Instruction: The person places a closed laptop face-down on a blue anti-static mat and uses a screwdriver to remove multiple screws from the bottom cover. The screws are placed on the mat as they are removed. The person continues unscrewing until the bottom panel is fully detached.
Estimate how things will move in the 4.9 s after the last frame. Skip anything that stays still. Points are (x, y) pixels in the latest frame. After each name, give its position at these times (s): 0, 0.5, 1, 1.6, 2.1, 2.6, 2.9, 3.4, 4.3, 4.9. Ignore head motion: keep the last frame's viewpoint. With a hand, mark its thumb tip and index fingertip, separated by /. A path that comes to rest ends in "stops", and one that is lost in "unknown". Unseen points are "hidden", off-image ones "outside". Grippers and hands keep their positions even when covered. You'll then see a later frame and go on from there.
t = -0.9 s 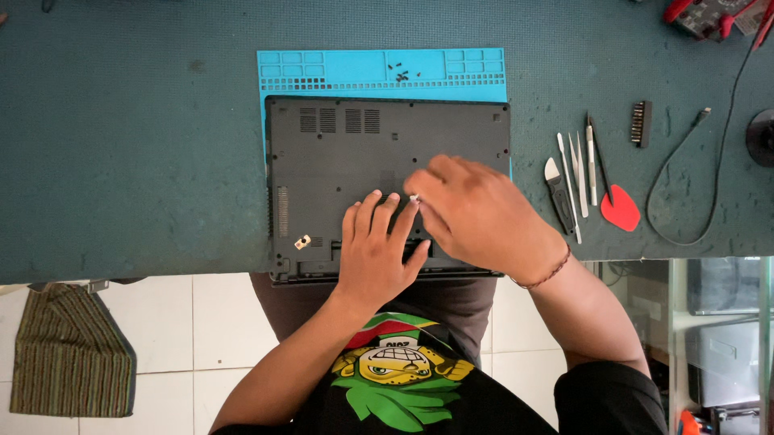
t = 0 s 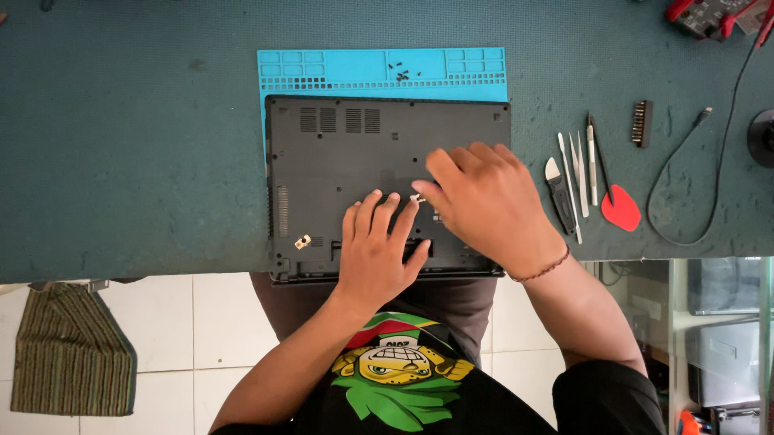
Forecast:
black screwdriver with brass tip: hidden hidden hidden (489, 208) (488, 214) (492, 221) (513, 199) (505, 198) (557, 199) (570, 213)
small black screw: hidden hidden hidden hidden hidden (448, 236) hidden hidden (375, 77) (375, 77)
left hand: (427, 241)/(414, 204) (428, 239)/(415, 205) (428, 235)/(412, 206) (428, 239)/(410, 205) (430, 236)/(425, 230) (437, 237)/(434, 238) (395, 159)/(389, 160) (358, 77)/(357, 76) (471, 240)/(465, 216) (479, 254)/(472, 207)
right hand: (422, 180)/(448, 180) (422, 197)/(434, 202) (417, 208)/(432, 195) (502, 192)/(505, 192) (493, 206)/(493, 206) (501, 211)/(505, 210) (532, 194)/(534, 197) (528, 195)/(527, 197) (575, 209)/(585, 204) (592, 208)/(608, 187)

